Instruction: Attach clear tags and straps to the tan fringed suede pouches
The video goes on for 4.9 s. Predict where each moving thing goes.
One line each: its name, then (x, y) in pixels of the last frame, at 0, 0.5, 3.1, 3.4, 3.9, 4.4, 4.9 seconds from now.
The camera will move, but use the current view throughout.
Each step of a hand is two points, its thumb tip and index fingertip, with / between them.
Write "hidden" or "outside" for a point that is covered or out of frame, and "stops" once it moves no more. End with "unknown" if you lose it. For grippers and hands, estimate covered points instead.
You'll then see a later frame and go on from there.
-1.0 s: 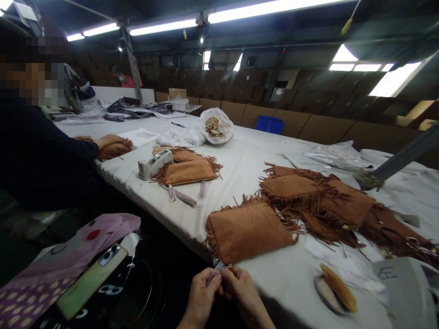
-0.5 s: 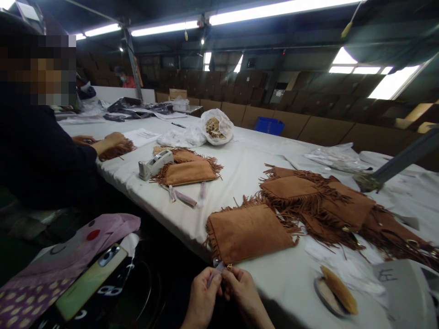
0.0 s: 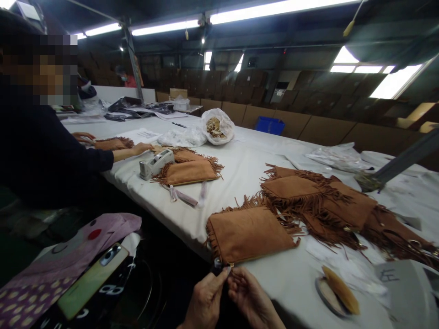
small clear plastic sleeve: (224, 273) (217, 279) (224, 281) (222, 281) (223, 281) (222, 282) (226, 283)
left hand: (221, 283)/(230, 270) (207, 289)/(213, 282) (226, 278)/(222, 293) (227, 278)/(223, 294) (227, 279)/(228, 295) (228, 285)/(227, 274) (227, 277)/(227, 281)
right hand: (232, 265)/(230, 271) (225, 267)/(226, 277) outside (277, 314)/(273, 320) (229, 272)/(231, 289) (229, 273)/(229, 289) (231, 275)/(228, 288)

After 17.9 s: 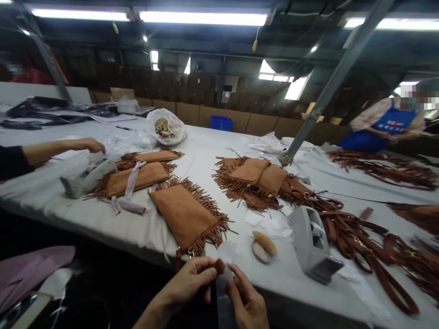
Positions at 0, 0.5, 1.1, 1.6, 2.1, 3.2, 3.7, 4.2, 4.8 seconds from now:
long clear plastic sleeve: (225, 288) (212, 301) (233, 291) (225, 273) (225, 272) (225, 279) (241, 291) (200, 292) (161, 293)
left hand: (221, 267)/(225, 274) (216, 266)/(218, 276) (212, 265)/(218, 268) (217, 282)/(222, 293) (216, 280)/(219, 291) (209, 289)/(211, 251) (191, 275)/(200, 277) (187, 267)/(192, 265) (162, 291)/(164, 307)
right hand: (229, 281)/(228, 264) outside (224, 289)/(220, 290) (232, 262)/(230, 261) (231, 261)/(227, 260) (211, 282)/(211, 275) (209, 284)/(215, 280) unknown

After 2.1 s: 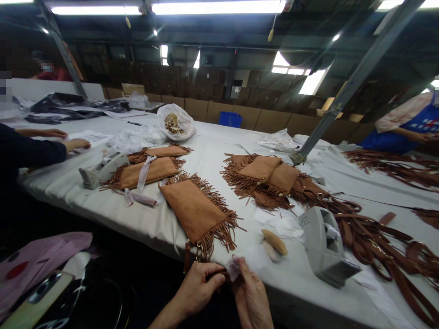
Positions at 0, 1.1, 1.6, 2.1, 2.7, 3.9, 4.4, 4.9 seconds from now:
long clear plastic sleeve: (234, 268) (234, 275) (251, 287) (209, 285) (171, 282) (168, 276) (175, 275) (179, 275)
left hand: (225, 275)/(228, 286) (218, 283)/(220, 247) (201, 268)/(209, 270) (197, 260)/(202, 259) (173, 281)/(174, 295) (176, 273)/(167, 295) (187, 261)/(181, 283) (197, 251)/(192, 266)
right hand: (241, 257)/(236, 256) (221, 276)/(220, 270) (219, 278)/(225, 275) unknown

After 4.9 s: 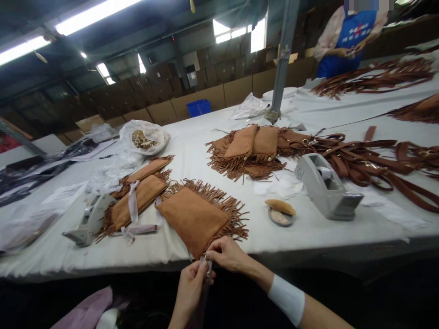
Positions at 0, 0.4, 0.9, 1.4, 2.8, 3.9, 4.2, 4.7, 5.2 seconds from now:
long clear plastic sleeve: (202, 291) (206, 292) (184, 295) (176, 293) (193, 298) (172, 294) (171, 296) (170, 295) (173, 291)
left hand: (210, 258)/(213, 272) (205, 252)/(209, 269) (185, 265)/(186, 267) (183, 265)/(185, 279) (186, 257)/(189, 257) (174, 280)/(184, 282) (172, 280)/(179, 281) (169, 281)/(179, 287) (170, 279)/(174, 275)
right hand: (209, 252)/(209, 260) (204, 244)/(210, 263) (201, 243)/(204, 253) (192, 251)/(186, 248) (197, 250)/(185, 251) (169, 272)/(175, 282) (168, 271)/(173, 276) (171, 281)/(171, 284) (172, 268)/(172, 275)

